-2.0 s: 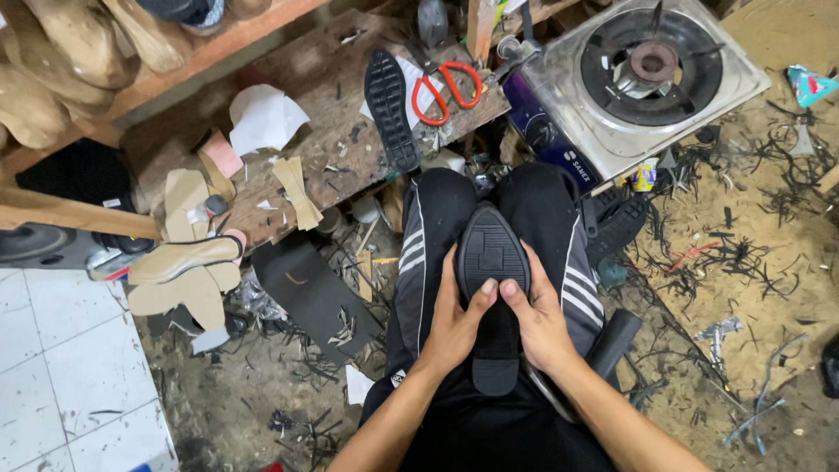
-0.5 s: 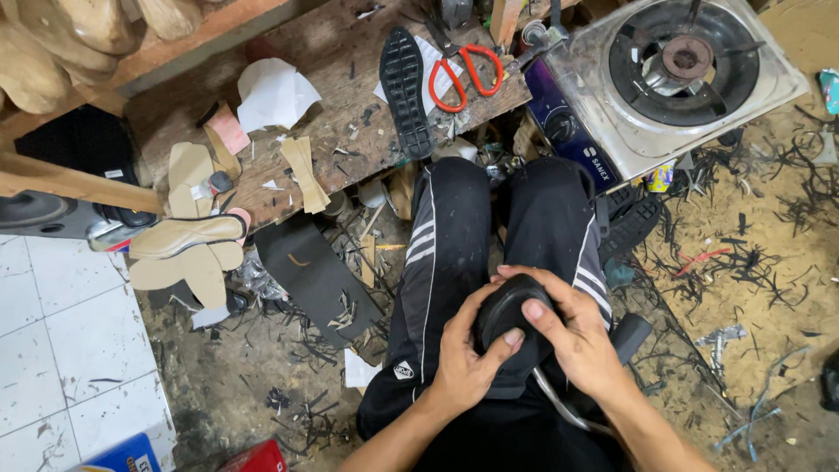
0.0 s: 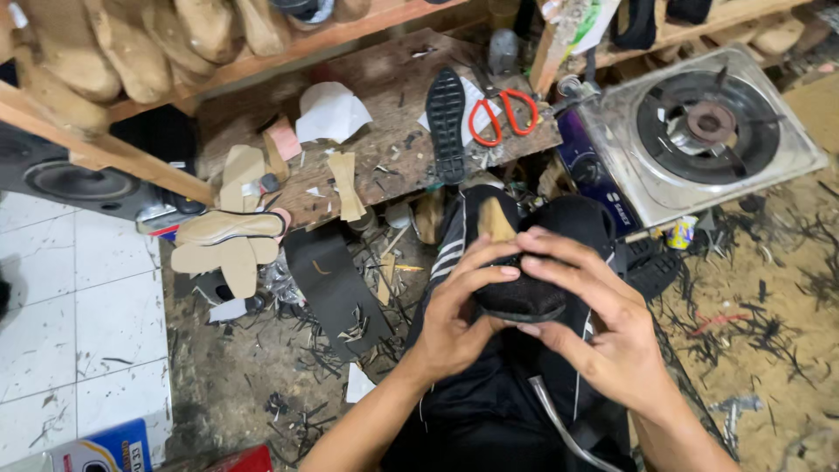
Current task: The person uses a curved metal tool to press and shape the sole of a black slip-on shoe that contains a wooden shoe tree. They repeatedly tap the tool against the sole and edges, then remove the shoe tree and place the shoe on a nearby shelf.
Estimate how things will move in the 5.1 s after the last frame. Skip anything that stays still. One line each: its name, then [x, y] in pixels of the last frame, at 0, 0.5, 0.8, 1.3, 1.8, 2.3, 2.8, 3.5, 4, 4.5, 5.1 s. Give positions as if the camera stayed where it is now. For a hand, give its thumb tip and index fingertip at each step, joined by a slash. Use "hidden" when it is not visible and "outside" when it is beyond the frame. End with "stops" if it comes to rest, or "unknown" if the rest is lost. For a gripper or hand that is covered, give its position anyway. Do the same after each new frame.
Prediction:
black slip-on shoe with wooden shoe tree: [514, 278] [497, 279] [495, 288] [461, 267] [504, 280] [531, 270] [485, 330] [509, 374] [520, 385] [525, 388] [537, 390]
curved metal hammer with black handle: [566, 433] [566, 433] [566, 433] [566, 433] [566, 433] [566, 433] [571, 429] [637, 371] [636, 345] [641, 352] [631, 327]
left hand: [518, 316]/[512, 272] [505, 320]/[481, 255] [493, 320]/[486, 276] [457, 291]/[447, 249] [421, 238]/[402, 190] [461, 220]/[452, 181] [470, 224]/[504, 210] [536, 256]/[550, 292] [542, 262]/[562, 310] [539, 271]/[564, 319] [544, 273]/[574, 323]
right hand: [533, 326]/[527, 265] [517, 330]/[530, 258] [514, 351]/[506, 284] [479, 300]/[463, 243] [568, 322]/[513, 285] [587, 313]/[534, 286] [563, 446]/[548, 389] [609, 384]/[600, 358] [601, 372]/[588, 356] [611, 376]/[599, 364] [612, 351]/[597, 340]

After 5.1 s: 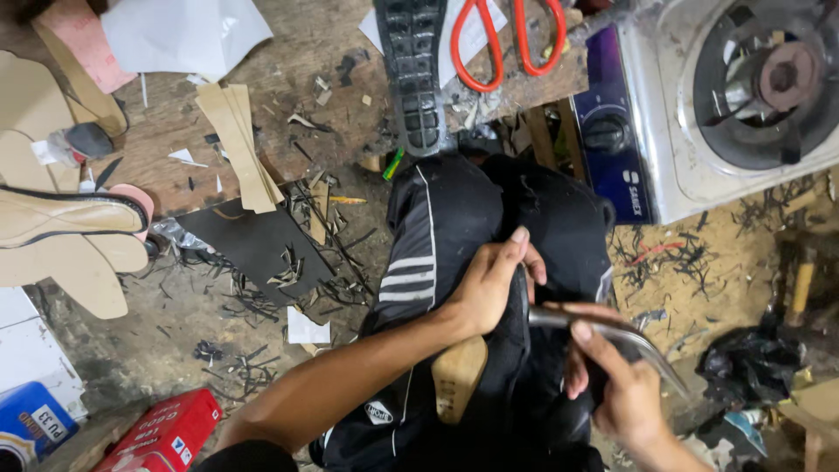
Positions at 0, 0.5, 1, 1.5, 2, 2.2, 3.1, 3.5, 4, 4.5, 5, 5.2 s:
black slip-on shoe with wooden shoe tree: [496, 357] [499, 360] [502, 362] [485, 330] [566, 336] [565, 347] [533, 371] [506, 278] [488, 273] [494, 282] [498, 285] [501, 290]
curved metal hammer with black handle: [613, 338] [623, 334] [629, 305] [624, 276] [643, 357] [619, 420] [656, 367] [596, 400] [608, 430] [616, 438] [628, 413] [629, 427]
left hand: [517, 231]/[537, 281] [522, 244]/[540, 292] [520, 247]/[547, 291] [503, 199]/[535, 233] [645, 287]/[646, 284] [631, 302]/[621, 308] [554, 341]/[578, 330] [503, 292]/[492, 242] [499, 307]/[464, 260] [508, 327]/[468, 275] [512, 337]/[478, 284] [518, 343]/[489, 289]
right hand: [575, 325]/[559, 305] [580, 319]/[568, 298] [580, 304]/[573, 281] [579, 289]/[552, 250] [638, 360]/[630, 314] [595, 397]/[613, 367] [599, 366]/[593, 333] [584, 402]/[575, 366] [575, 418]/[567, 387] [572, 411]/[571, 387] [579, 401]/[569, 375] [584, 409]/[580, 381]

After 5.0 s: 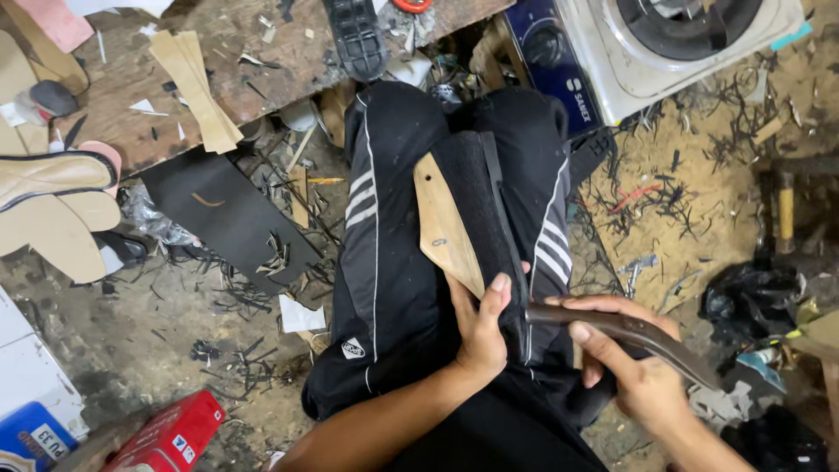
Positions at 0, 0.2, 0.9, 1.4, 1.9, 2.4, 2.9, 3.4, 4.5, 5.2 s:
black slip-on shoe with wooden shoe tree: [480, 236] [483, 240] [493, 254] [500, 260] [486, 269] [472, 275] [478, 290] [484, 296] [455, 191] [504, 65]
curved metal hammer with black handle: [624, 333] [625, 342] [631, 315] [624, 237] [587, 248] [580, 280] [588, 289] [593, 280] [496, 362] [496, 362]
left hand: [499, 280]/[462, 242] [506, 286]/[473, 245] [517, 309]/[482, 266] [531, 316]/[509, 275] [484, 294]/[459, 229] [490, 206]/[480, 191] [495, 229]/[491, 213] [503, 248]/[495, 227] [436, 215]/[439, 200] [521, 100]/[543, 17]
right hand: [575, 331]/[562, 309] [579, 334]/[572, 309] [588, 308]/[580, 288] [574, 240]/[567, 225] [576, 233]/[545, 220] [565, 269]/[545, 249] [559, 293]/[543, 278] [577, 286]/[553, 274] [532, 351]/[503, 307] outside

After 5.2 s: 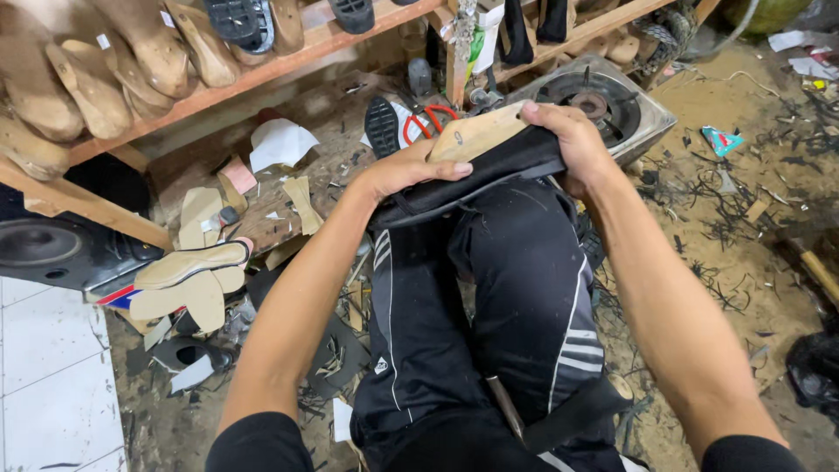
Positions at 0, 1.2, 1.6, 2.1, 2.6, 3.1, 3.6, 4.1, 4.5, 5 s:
black slip-on shoe with wooden shoe tree: [478, 164] [468, 302] [485, 337] [487, 352] [497, 336] [495, 337] [495, 334] [497, 345] [483, 283] [480, 250]
curved metal hammer with black handle: [537, 430] [568, 416] [611, 343] [578, 317] [629, 332] [604, 341] [605, 330] [586, 252] [570, 269] [596, 281]
left hand: [485, 167]/[497, 139] [453, 310]/[449, 280] [486, 275]/[491, 265] [500, 295]/[502, 288] [518, 298]/[518, 292] [510, 301]/[507, 291] [510, 305]/[509, 293] [504, 298]/[508, 293] [462, 262]/[468, 252] [483, 261]/[473, 261]
right hand: [518, 97]/[501, 110] [594, 435]/[572, 413] [579, 350]/[569, 337] [568, 330]/[552, 320] [600, 351]/[589, 346] [605, 351]/[582, 348] [603, 340]/[585, 341] [573, 280]/[558, 288] [581, 289]/[555, 275] [578, 312]/[560, 291]

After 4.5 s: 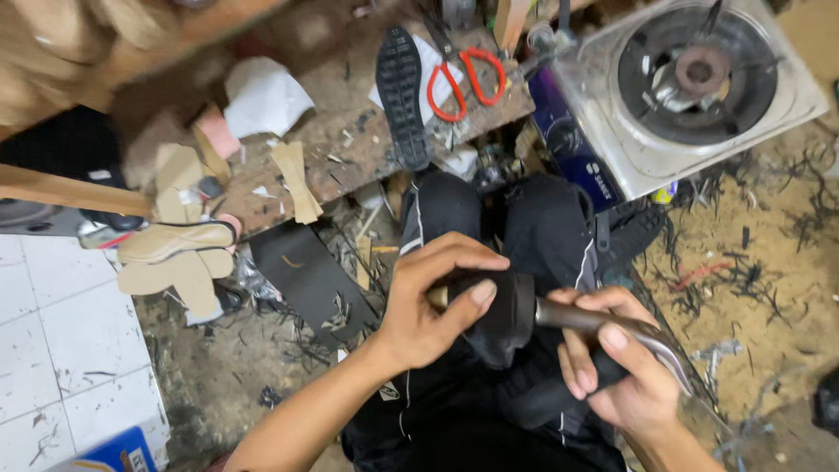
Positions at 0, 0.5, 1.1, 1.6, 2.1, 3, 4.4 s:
black slip-on shoe with wooden shoe tree: [498, 317] [502, 282] [500, 281] [503, 309] [514, 306] [533, 327] [531, 330]
curved metal hammer with black handle: [608, 336] [636, 359] [655, 329] [640, 393] [642, 413] [659, 402] [634, 324]
left hand: [478, 288]/[487, 273] [503, 295]/[490, 295] [504, 318]/[488, 320] [499, 333]/[506, 319] [518, 348]/[517, 323] [538, 377]/[528, 354] [531, 371]/[527, 352]
right hand: [615, 334]/[587, 306] [603, 360]/[588, 327] [611, 341]/[591, 319] [620, 380]/[595, 370] [599, 394]/[587, 383] [599, 393]/[591, 379] [594, 306]/[593, 301]

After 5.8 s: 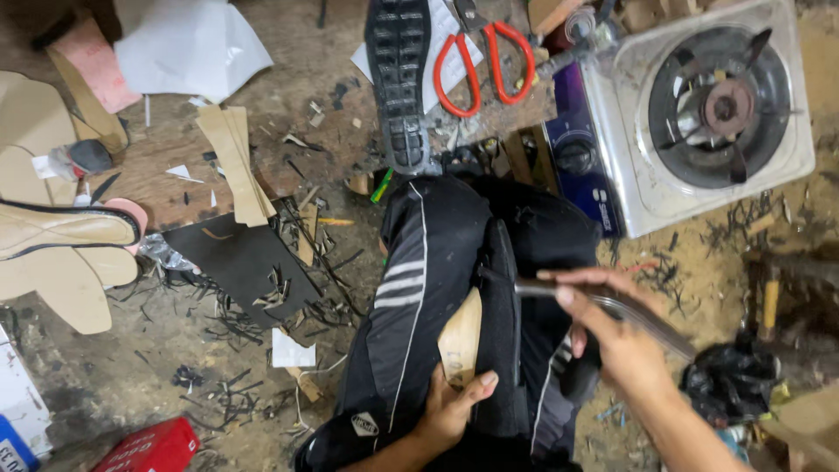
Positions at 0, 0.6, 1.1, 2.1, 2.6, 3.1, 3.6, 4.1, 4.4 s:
black slip-on shoe with wooden shoe tree: [493, 330] [504, 338] [493, 335] [449, 226] [452, 189] [460, 190] [468, 189] [482, 189] [489, 192]
curved metal hammer with black handle: [606, 304] [602, 234] [655, 277] [622, 285] [773, 342] [665, 380] [659, 400] [529, 257] [683, 438]
left hand: [488, 375]/[472, 352] [504, 393]/[489, 366] [455, 375]/[462, 324] [382, 193]/[362, 178] [382, 146]/[359, 134] [395, 149]/[375, 136] [405, 150]/[386, 136] [408, 137]/[403, 135] [410, 134]/[413, 142]
right hand: [561, 293]/[558, 282] [560, 230]/[553, 223] [651, 254]/[625, 241] [596, 309]/[584, 302] [678, 354]/[682, 334] [568, 341]/[561, 333] [585, 346]/[581, 327] [502, 269]/[515, 254] [594, 391]/[583, 349]

